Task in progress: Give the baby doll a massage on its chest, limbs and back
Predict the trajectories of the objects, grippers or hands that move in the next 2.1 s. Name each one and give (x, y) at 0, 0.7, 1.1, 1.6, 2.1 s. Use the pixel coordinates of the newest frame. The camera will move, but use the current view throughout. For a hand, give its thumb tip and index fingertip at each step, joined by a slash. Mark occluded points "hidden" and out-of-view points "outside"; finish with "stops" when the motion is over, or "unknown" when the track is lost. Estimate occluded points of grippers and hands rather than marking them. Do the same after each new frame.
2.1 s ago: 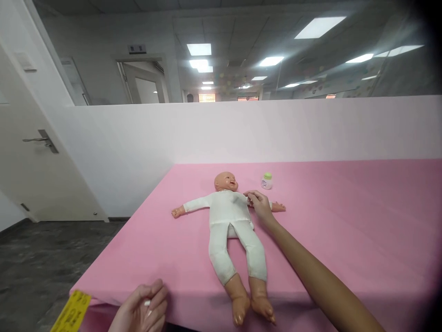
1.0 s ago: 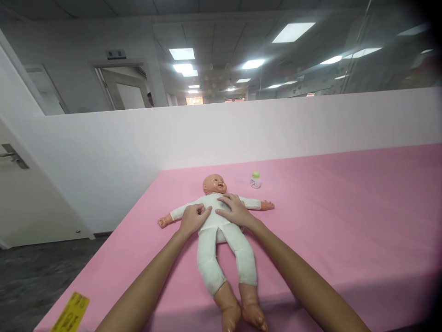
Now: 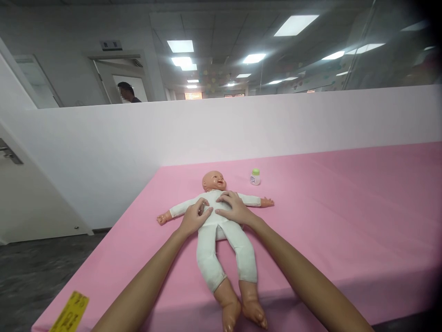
left hand: (211, 209)/(209, 206) (209, 209)/(211, 206) (209, 209)/(210, 206) (204, 197)/(214, 199) (208, 200)/(216, 195)
right hand: (217, 210)/(216, 203) (218, 207)/(216, 204) (218, 208)/(216, 204) (208, 213)/(206, 209) (209, 213)/(208, 214)

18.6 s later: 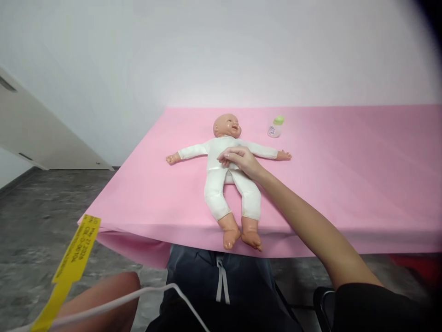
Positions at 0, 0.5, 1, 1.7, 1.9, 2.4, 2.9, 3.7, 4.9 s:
right hand: (223, 155)/(219, 160) (220, 153)/(216, 160) (220, 154)/(215, 160) outside/(440, 248) (411, 324)/(410, 324) (392, 328)/outside (393, 322)/outside stops

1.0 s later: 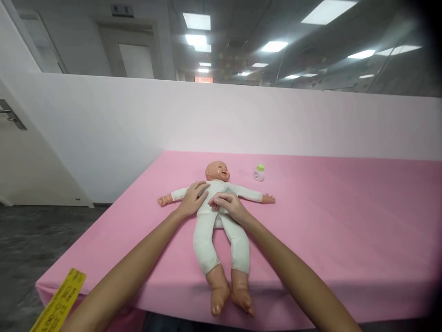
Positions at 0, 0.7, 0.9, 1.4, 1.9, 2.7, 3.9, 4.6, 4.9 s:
left hand: (207, 192)/(212, 186) (215, 192)/(215, 184) (217, 194)/(215, 183) (216, 192)/(216, 182) (216, 190)/(218, 182) (216, 191)/(218, 182) (222, 192)/(216, 189) stops
right hand: (214, 201)/(209, 206) outside/(431, 308) outside outside outside outside outside outside outside

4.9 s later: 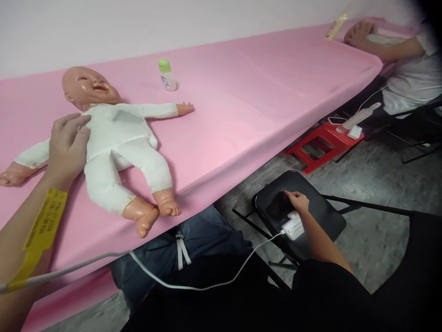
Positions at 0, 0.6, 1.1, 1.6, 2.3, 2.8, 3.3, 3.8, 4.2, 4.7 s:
right hand: (285, 192)/(289, 197) (283, 196)/(288, 197) (285, 197)/(288, 196) (281, 205)/(288, 192) (286, 192)/(289, 196) (280, 204)/(287, 191) (280, 205)/(285, 191) (285, 200)/(289, 190) stops

